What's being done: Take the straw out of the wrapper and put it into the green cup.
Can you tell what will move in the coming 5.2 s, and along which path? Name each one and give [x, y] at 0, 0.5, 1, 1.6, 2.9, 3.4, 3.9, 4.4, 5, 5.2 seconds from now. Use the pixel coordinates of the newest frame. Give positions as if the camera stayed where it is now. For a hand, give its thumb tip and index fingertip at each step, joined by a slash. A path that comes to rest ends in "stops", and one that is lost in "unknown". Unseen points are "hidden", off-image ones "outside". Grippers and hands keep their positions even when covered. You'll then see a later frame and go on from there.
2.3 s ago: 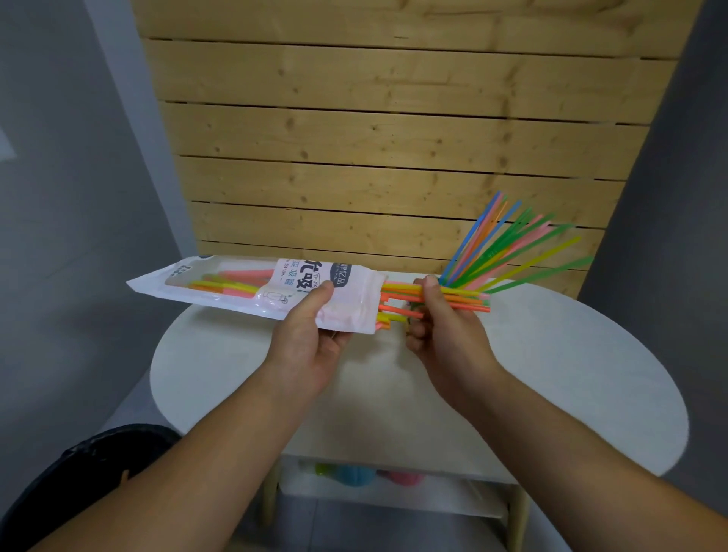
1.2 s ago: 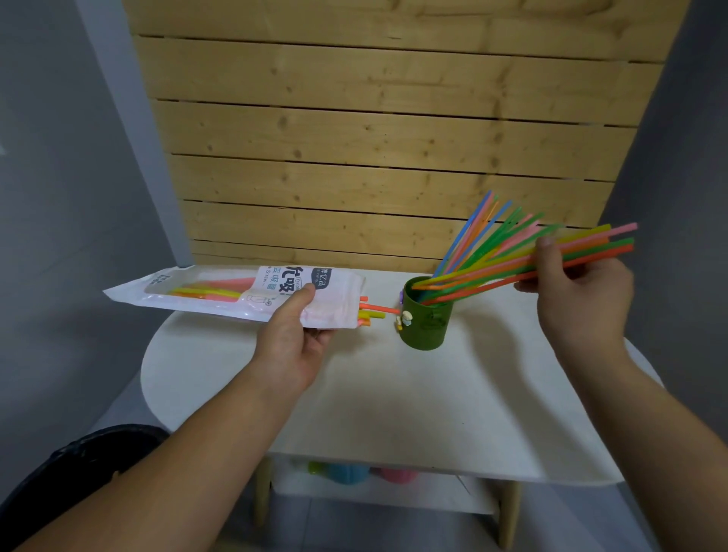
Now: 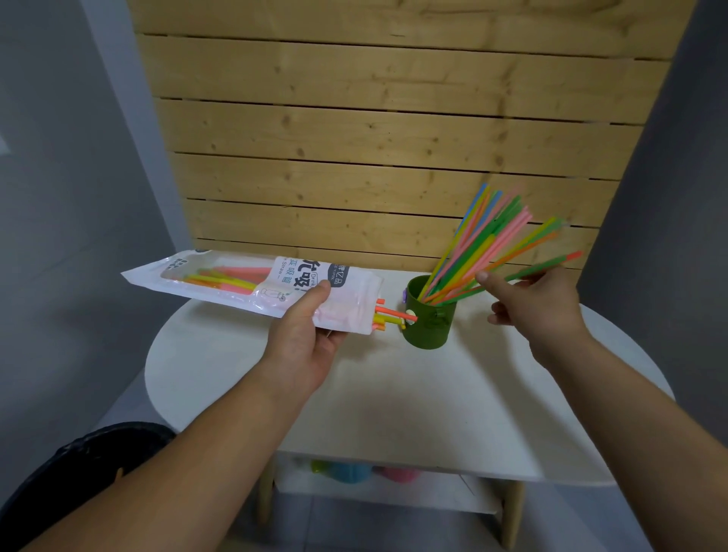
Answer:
white plastic straw wrapper: [264, 288] [266, 288] [267, 286] [269, 286] [248, 289] [253, 288] [254, 291] [235, 294] stops
bunch of red, yellow and green straws: hidden hidden [305, 297] [309, 299] [369, 294] [381, 292] [395, 285] [491, 269] [519, 265] [495, 266]
left hand: [334, 284]/[315, 273] [335, 285]/[317, 274] [338, 285]/[325, 273] [342, 286]/[331, 274] [322, 279]/[312, 270] [329, 281]/[316, 271] [330, 282]/[315, 272] [314, 282]/[304, 274] stops
right hand: [478, 272]/[496, 276] [501, 273]/[495, 278] [403, 306]/[401, 311] [389, 326]/[393, 316] [436, 303]/[433, 291] [422, 278]/[412, 281] [448, 272]/[444, 270] [533, 251]/[527, 251] [533, 243]/[528, 251] [493, 249]/[493, 262]

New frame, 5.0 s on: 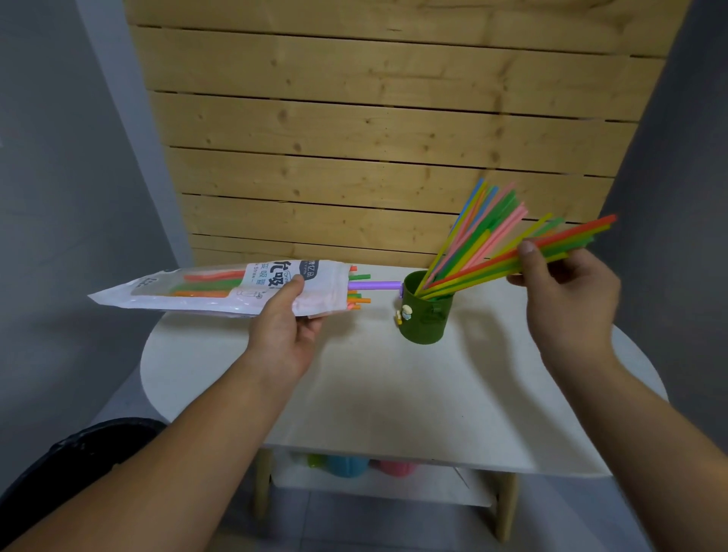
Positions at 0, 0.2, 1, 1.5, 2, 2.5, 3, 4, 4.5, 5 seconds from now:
white plastic straw wrapper: [231, 289] [235, 288] [244, 284] [267, 262] [276, 252] [270, 267] [259, 283] [262, 288] [261, 291] [250, 292]
bunch of red, yellow and green straws: [515, 259] [490, 260] [478, 262] stops
bunch of purple, green and red straws: hidden hidden [303, 285] [332, 277] [336, 276] [344, 287] [364, 291] [371, 292] [376, 290] [400, 287]
left hand: [311, 278]/[300, 274] [315, 279]/[302, 274] [320, 276]/[308, 267] [345, 278]/[331, 259] [352, 279]/[339, 255] [345, 281]/[334, 262] [331, 280]/[315, 270] [329, 270]/[324, 270] [327, 279]/[317, 278] [319, 280]/[308, 282]
right hand: [529, 238]/[523, 246] [490, 244]/[489, 257] [460, 264]/[490, 273] [437, 269]/[408, 296] [411, 285]/[403, 304] [398, 303]/[397, 302] [428, 295]/[426, 298] [418, 277]/[409, 284] [428, 267]/[422, 287] [457, 265]/[448, 274]

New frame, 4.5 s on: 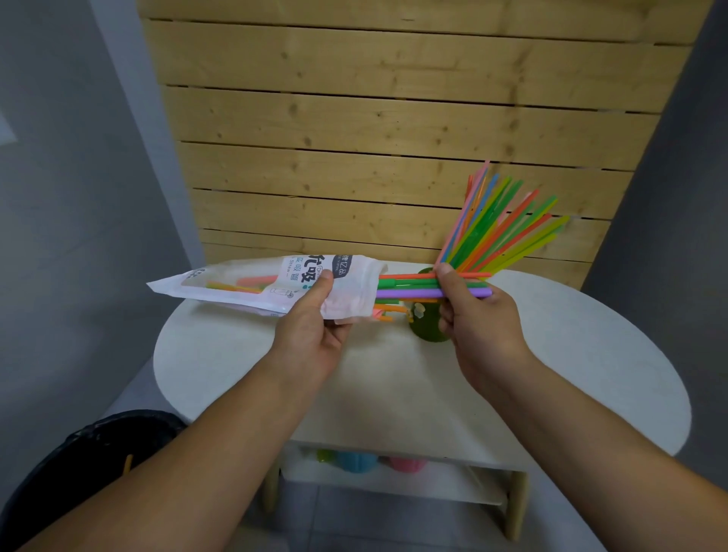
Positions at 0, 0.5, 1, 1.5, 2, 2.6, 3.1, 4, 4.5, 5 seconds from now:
white plastic straw wrapper: [273, 286] [262, 287] [256, 288] [236, 293] [249, 297] [258, 293] [262, 291] [273, 264] [284, 243] [279, 275]
bunch of purple, green and red straws: [389, 286] [413, 282] [430, 274] [480, 265] [558, 260] [504, 261] [480, 255] [488, 255] stops
left hand: [338, 274]/[329, 273] [330, 274]/[320, 277] [327, 275]/[318, 275] [308, 277]/[301, 279] [321, 283]/[308, 287] [328, 283]/[317, 285] [331, 285]/[321, 282] [348, 273]/[335, 259] [368, 277]/[359, 260] [348, 284]/[338, 273]
right hand: [442, 263]/[436, 283] [472, 260]/[462, 270] [480, 254]/[472, 259] [535, 245]/[528, 252] [604, 237]/[594, 251] [507, 237]/[507, 244] [470, 236]/[474, 254] [456, 278]/[415, 308] [430, 288]/[405, 295] [416, 302]/[409, 304]

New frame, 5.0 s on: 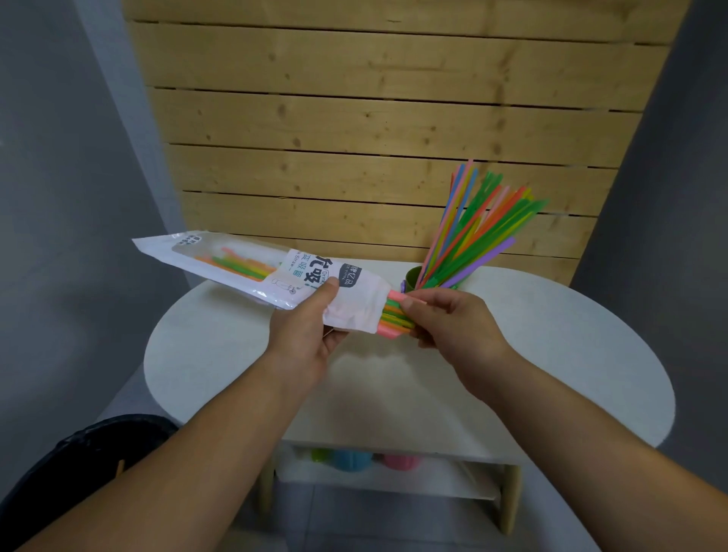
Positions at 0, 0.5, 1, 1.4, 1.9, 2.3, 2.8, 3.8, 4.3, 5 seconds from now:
white plastic straw wrapper: [268, 275] [264, 285] [244, 293] [258, 292] [264, 286] [267, 286] [261, 279] [266, 276] [263, 280] [260, 276]
pair of thick pink and green straws: [339, 286] [381, 282] [456, 261] [488, 264] [461, 267] [458, 263] [454, 272] stops
bunch of orange, green, pink and yellow straws: hidden [313, 294] [296, 297] [309, 300] [313, 297] [316, 298] [310, 293] [316, 292] [325, 293] [327, 293]
left hand: [338, 283]/[328, 273] [334, 283]/[325, 278] [317, 283]/[308, 280] [331, 286]/[318, 283] [335, 287]/[322, 281] [335, 287]/[323, 279] [332, 281]/[321, 273] [339, 282]/[325, 271] [335, 281]/[322, 272] [333, 279]/[321, 269]
right hand: [405, 300]/[399, 302] [436, 284]/[428, 282] [520, 243]/[513, 250] [536, 235]/[528, 244] [480, 241]/[478, 245] [468, 243]/[466, 249] [473, 262]/[490, 287] [410, 314]/[412, 309] [431, 293]/[429, 297] [441, 272]/[427, 301]

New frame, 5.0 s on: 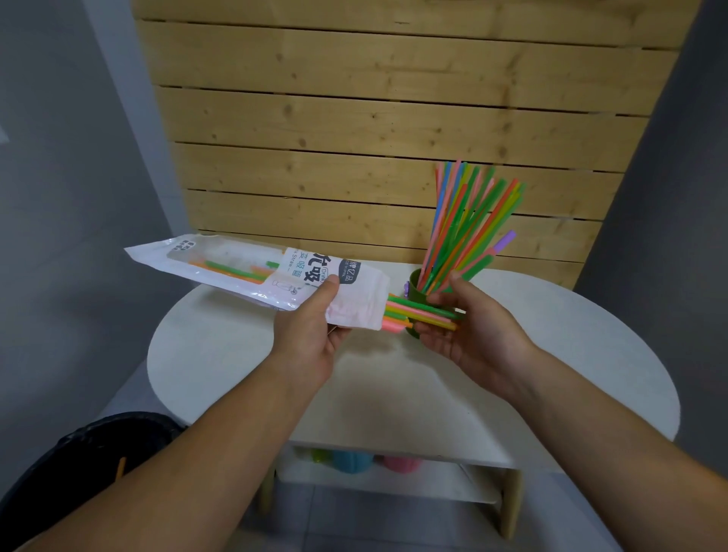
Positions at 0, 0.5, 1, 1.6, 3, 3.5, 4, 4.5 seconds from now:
white plastic straw wrapper: [265, 275] [254, 279] [261, 282] [239, 288] [256, 285] [255, 278] [258, 276] [259, 260]
bunch of orange, green, pink and yellow straws: [332, 294] [325, 288] [338, 291] [450, 274] [492, 258] [480, 256] stops
bunch of green, orange and pink straws: hidden hidden hidden [277, 300] [294, 301] [294, 294] [297, 291] [296, 282]
left hand: [338, 280]/[326, 270] [328, 274]/[316, 266] [335, 277]/[327, 274] [314, 278]/[306, 276] [328, 282]/[316, 276] [330, 276]/[316, 265] [334, 277]/[318, 266] [342, 270]/[329, 254]
right hand: [446, 274]/[432, 303] [472, 272]/[428, 310] [414, 280]/[396, 281] [507, 257]/[489, 263] [492, 233]/[489, 250] [473, 242]/[473, 255] [460, 289]/[485, 289] [393, 309]/[389, 313]

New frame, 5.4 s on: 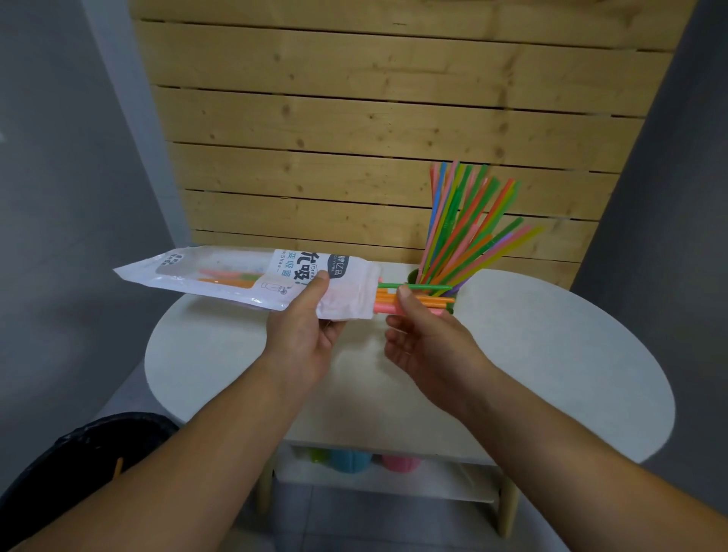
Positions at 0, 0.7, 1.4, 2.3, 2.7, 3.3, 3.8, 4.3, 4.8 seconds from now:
white plastic straw wrapper: [256, 280] [258, 288] [240, 297] [258, 293] [257, 289] [250, 262] [289, 228] [274, 246] [257, 270]
bunch of green, orange and pink straws: [332, 290] [367, 286] [514, 261] [474, 255] [470, 259] stops
bunch of purple, orange and pink straws: hidden hidden [263, 295] [288, 300] [289, 297] [276, 275] [323, 277] [332, 294] [344, 302]
left hand: [332, 275]/[321, 267] [327, 271]/[321, 269] [313, 276]/[303, 275] [327, 281]/[319, 278] [327, 279]/[320, 275] [340, 275]/[322, 257] [366, 282]/[354, 261] [345, 276]/[332, 258] [319, 272]/[307, 267]
right hand: [392, 289]/[388, 301] [434, 267]/[423, 277] [571, 241]/[557, 252] [478, 234]/[476, 247] [469, 240]/[471, 256] [449, 312]/[426, 346] [419, 306]/[386, 297] [395, 308]/[385, 320] [414, 305]/[408, 305]

